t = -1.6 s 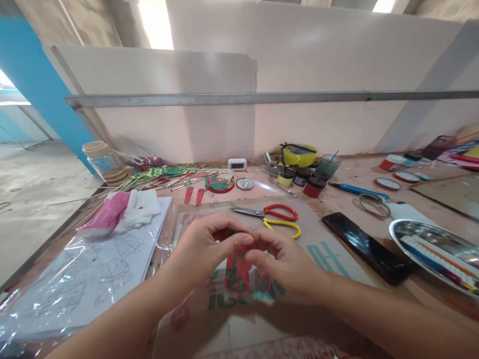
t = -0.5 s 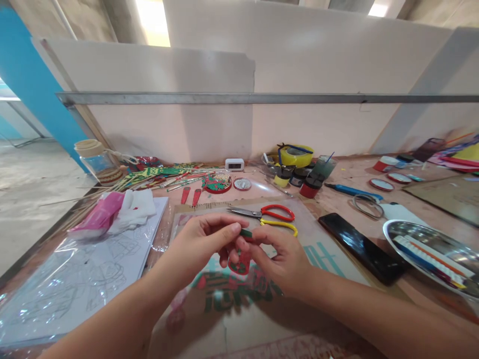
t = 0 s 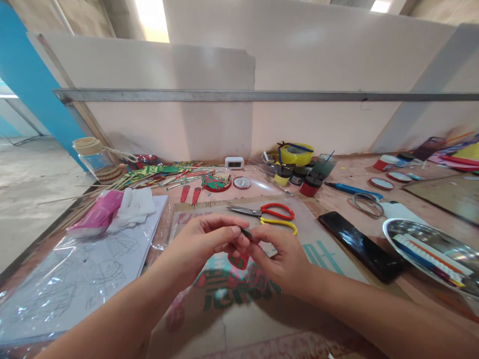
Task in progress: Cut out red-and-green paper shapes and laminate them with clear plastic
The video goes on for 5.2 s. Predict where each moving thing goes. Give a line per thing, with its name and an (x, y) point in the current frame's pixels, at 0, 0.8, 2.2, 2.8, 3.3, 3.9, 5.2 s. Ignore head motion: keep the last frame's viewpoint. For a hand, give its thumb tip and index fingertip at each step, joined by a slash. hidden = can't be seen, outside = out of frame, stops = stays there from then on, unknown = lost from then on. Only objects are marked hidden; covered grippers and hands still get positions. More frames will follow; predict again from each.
clear plastic film scrap: hidden hidden hidden hidden hidden (256, 273) (254, 283)
left hand: (248, 231)/(249, 228) (246, 227)/(252, 221) (244, 237)/(245, 245) (247, 231)/(257, 230) (249, 232)/(257, 239) (232, 224)/(236, 207) (230, 229)/(231, 233)
right hand: (248, 242)/(245, 250) (249, 244)/(246, 249) (247, 253)/(245, 260) (247, 248)/(237, 243) (247, 249)/(233, 242) (247, 242)/(233, 225) (244, 247)/(228, 232)

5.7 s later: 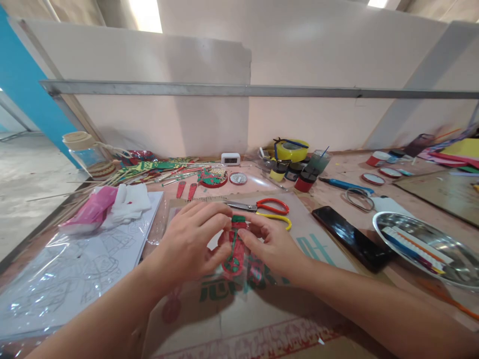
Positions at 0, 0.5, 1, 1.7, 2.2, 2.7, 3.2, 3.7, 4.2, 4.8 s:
red-and-green paper cutout: (236, 245) (230, 248) (227, 249) (226, 213) (218, 207) (214, 227) (215, 221) (204, 196) (201, 184) (185, 182)
scissors with red and yellow handles: (260, 209) (260, 209) (260, 209) (260, 209) (260, 209) (260, 209) (260, 209) (256, 211) (250, 214) (241, 235)
clear plastic film scrap: (251, 269) (247, 268) (242, 268) (189, 210) hidden hidden hidden hidden hidden hidden
left hand: (225, 234)/(228, 235) (234, 227)/(244, 213) (235, 227)/(238, 223) (177, 191)/(170, 197) (84, 187)/(56, 217) (213, 213)/(215, 208) (221, 224)/(217, 233) (215, 202)/(208, 206) (213, 198)/(208, 201) (201, 187)/(199, 195)
right hand: (240, 231)/(224, 217) (237, 233)/(223, 215) (236, 232)/(222, 222) (245, 205)/(245, 215) (237, 215)/(240, 219) (238, 215)/(240, 221) (250, 206)/(245, 209) (267, 218)/(250, 207) (253, 226)/(237, 216) (234, 255)/(223, 234)

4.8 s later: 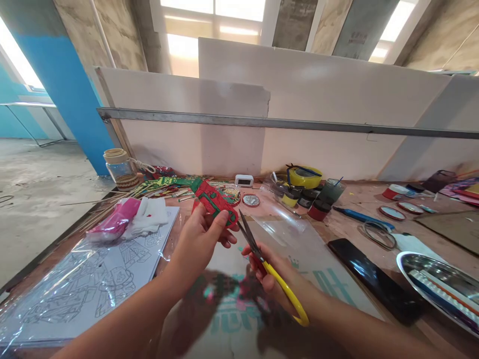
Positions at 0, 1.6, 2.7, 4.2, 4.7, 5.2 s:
red-and-green paper cutout: (215, 202) (216, 214) (227, 221) (225, 221) (225, 221) (235, 229)
scissors with red and yellow handles: (263, 260) (270, 259) (267, 267) stops
left hand: (230, 209)/(225, 216) (238, 220)/(233, 246) (241, 233)/(229, 253) (239, 234)/(225, 256) (238, 232)/(224, 258) (245, 235)/(232, 264)
right hand: (259, 281)/(242, 256) (262, 267)/(253, 261) (263, 283)/(248, 267) (262, 286)/(250, 268) (274, 293)/(250, 271) (270, 288)/(242, 265)

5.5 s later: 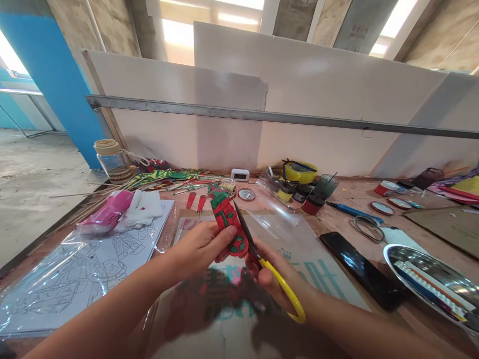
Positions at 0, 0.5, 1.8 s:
red-and-green paper cutout: (230, 223) (229, 224) (237, 233)
right hand: (265, 281)/(240, 260) (255, 283)/(240, 262) (268, 275)/(240, 259)

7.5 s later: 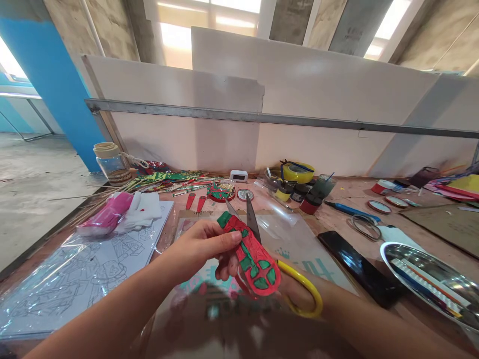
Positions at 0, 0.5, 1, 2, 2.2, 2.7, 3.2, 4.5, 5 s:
red-and-green paper cutout: (249, 254) (247, 246) (244, 247) (248, 246) (242, 248) (236, 248) (237, 251) (222, 243) (223, 248)
left hand: (247, 234)/(237, 269) (243, 229)/(236, 261) (243, 229)/(228, 260) (245, 229)/(233, 262) (244, 230)/(230, 256) (236, 226)/(227, 247) (235, 229)/(227, 249) (234, 221)/(231, 237) (234, 225)/(227, 244)

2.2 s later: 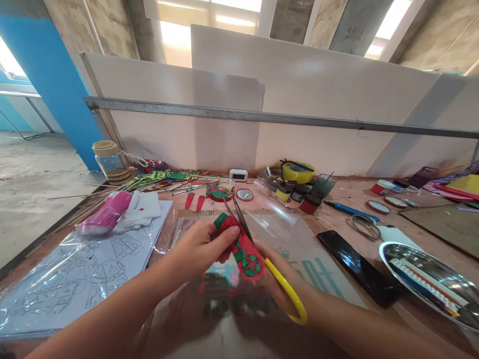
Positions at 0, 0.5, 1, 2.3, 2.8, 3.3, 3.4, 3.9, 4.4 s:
red-and-green paper cutout: (241, 247) (234, 247) (235, 250) (221, 242) (221, 247) (222, 248) (223, 247) (237, 245) (244, 244)
left hand: (243, 229)/(228, 255) (235, 225)/(225, 247) (234, 228)/(226, 248) (233, 220)/(229, 236) (233, 224)/(226, 243) (234, 224)/(226, 245) (234, 225)/(226, 244) (238, 227)/(229, 250) (240, 230)/(230, 254)

